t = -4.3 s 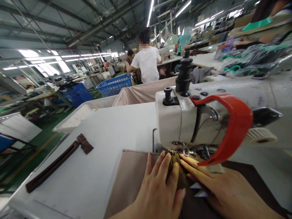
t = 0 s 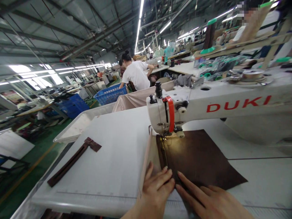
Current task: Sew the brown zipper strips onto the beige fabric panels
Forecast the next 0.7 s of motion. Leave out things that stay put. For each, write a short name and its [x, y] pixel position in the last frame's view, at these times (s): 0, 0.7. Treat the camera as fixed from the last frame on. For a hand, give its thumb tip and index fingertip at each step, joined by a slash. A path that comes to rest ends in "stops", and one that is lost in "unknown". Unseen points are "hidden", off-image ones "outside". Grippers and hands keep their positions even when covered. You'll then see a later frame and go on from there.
beige and brown fabric panel: [182, 159] [180, 149]
left hand: [171, 192]/[176, 183] [167, 166]/[172, 163]
right hand: [203, 199]/[178, 187] [197, 175]/[173, 166]

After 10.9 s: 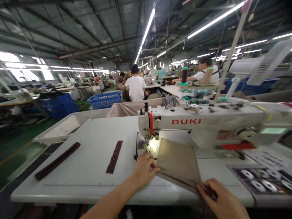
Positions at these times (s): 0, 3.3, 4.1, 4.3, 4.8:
beige and brown fabric panel: [178, 163] [174, 159] [172, 159] [175, 163] [176, 164]
brown zipper strip: [115, 156] [156, 168] [156, 169] [157, 172] [157, 171]
metal thread snips: [209, 192] hidden [166, 173] [167, 176] [169, 176]
left hand: [158, 170]/[156, 170] [156, 164]/[157, 161] [154, 166]/[157, 159] [156, 176]/[157, 159] [160, 184]/[157, 157]
right hand: [200, 186]/[206, 196] [170, 175]/[154, 156] [173, 172]/[156, 153] [165, 171]/[155, 159] [163, 174]/[156, 161]

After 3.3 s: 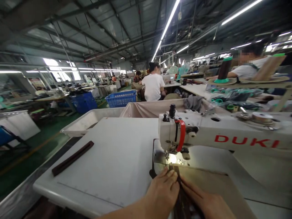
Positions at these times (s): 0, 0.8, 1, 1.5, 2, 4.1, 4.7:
beige and brown fabric panel: [210, 190] [208, 191] [213, 198] [215, 200] [215, 200] [210, 201] [214, 199]
brown zipper strip: [181, 196] [182, 199] [183, 203] [183, 202] [183, 202] [180, 205] [182, 202]
brown slotted trim strip: hidden hidden hidden hidden hidden [130, 189] [139, 215]
metal thread snips: hidden [199, 212] [201, 218] [203, 217] [202, 216] hidden [196, 213]
left hand: [180, 189]/[180, 183] [177, 192]/[181, 180] [181, 209]/[181, 182] outside/[182, 180] outside/[182, 180] [131, 177]/[130, 180] [130, 214]/[142, 202]
right hand: [200, 210]/[177, 178] [207, 210]/[182, 175] [195, 206]/[179, 183] [191, 208]/[179, 184] [190, 212]/[179, 183] [189, 214]/[178, 184] [189, 212]/[178, 180]

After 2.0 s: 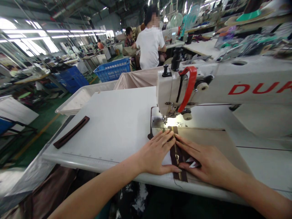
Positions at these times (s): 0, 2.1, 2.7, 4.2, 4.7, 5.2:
beige and brown fabric panel: [208, 151] [202, 152] [206, 150] [202, 138] [202, 140] [204, 141]
brown zipper strip: [177, 155] [175, 157] [176, 155] [175, 142] [173, 136] [175, 140]
brown slotted trim strip: hidden [128, 152] [138, 169] [173, 142] [171, 136] [173, 141]
metal thread snips: [193, 163] hidden [188, 161] hidden hidden hidden
left hand: [182, 174]/[177, 139] [128, 142]/[127, 145] [130, 169]/[139, 160] [171, 135]/[173, 133] [167, 135]/[170, 132] [171, 134]/[173, 133]

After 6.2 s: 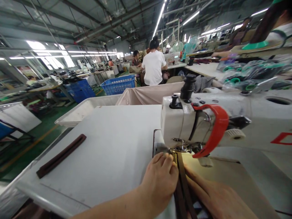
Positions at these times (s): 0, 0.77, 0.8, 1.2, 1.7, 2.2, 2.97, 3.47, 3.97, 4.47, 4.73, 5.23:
beige and brown fabric panel: [221, 184] [216, 182] [216, 182] [223, 187] [219, 178] [224, 194] [221, 196] [225, 193] [216, 176] [215, 165] stops
brown zipper strip: [184, 189] [183, 188] [183, 188] [186, 194] [181, 183] [179, 181] [180, 184] [180, 182] [179, 174] [176, 163] [177, 164] [179, 164]
brown slotted trim strip: [182, 187] [182, 187] [182, 187] [185, 192] [181, 181] [179, 178] [181, 182] [181, 180] [181, 172] [178, 162] [179, 163] [181, 163]
metal thread snips: [200, 209] [197, 208] [198, 208] [201, 204] [195, 195] outside outside outside outside [197, 210] [196, 208] hidden
left hand: [177, 170]/[176, 167] [177, 167]/[175, 167] [177, 167]/[175, 167] [175, 169]/[175, 168] [172, 171]/[176, 167] [166, 177]/[177, 171] [173, 183]/[179, 179] [176, 186]/[180, 183] [172, 173]/[177, 172] [169, 161]/[173, 161] [174, 168]/[177, 165] [174, 170]/[178, 163]
right hand: [198, 203]/[174, 171] [196, 199]/[175, 164] [196, 199]/[175, 164] [194, 201]/[177, 167] [194, 194]/[175, 169] outside/[181, 205] outside/[182, 211] outside/[178, 212] outside/[179, 195] [207, 209]/[176, 178] [201, 200]/[179, 183] unknown

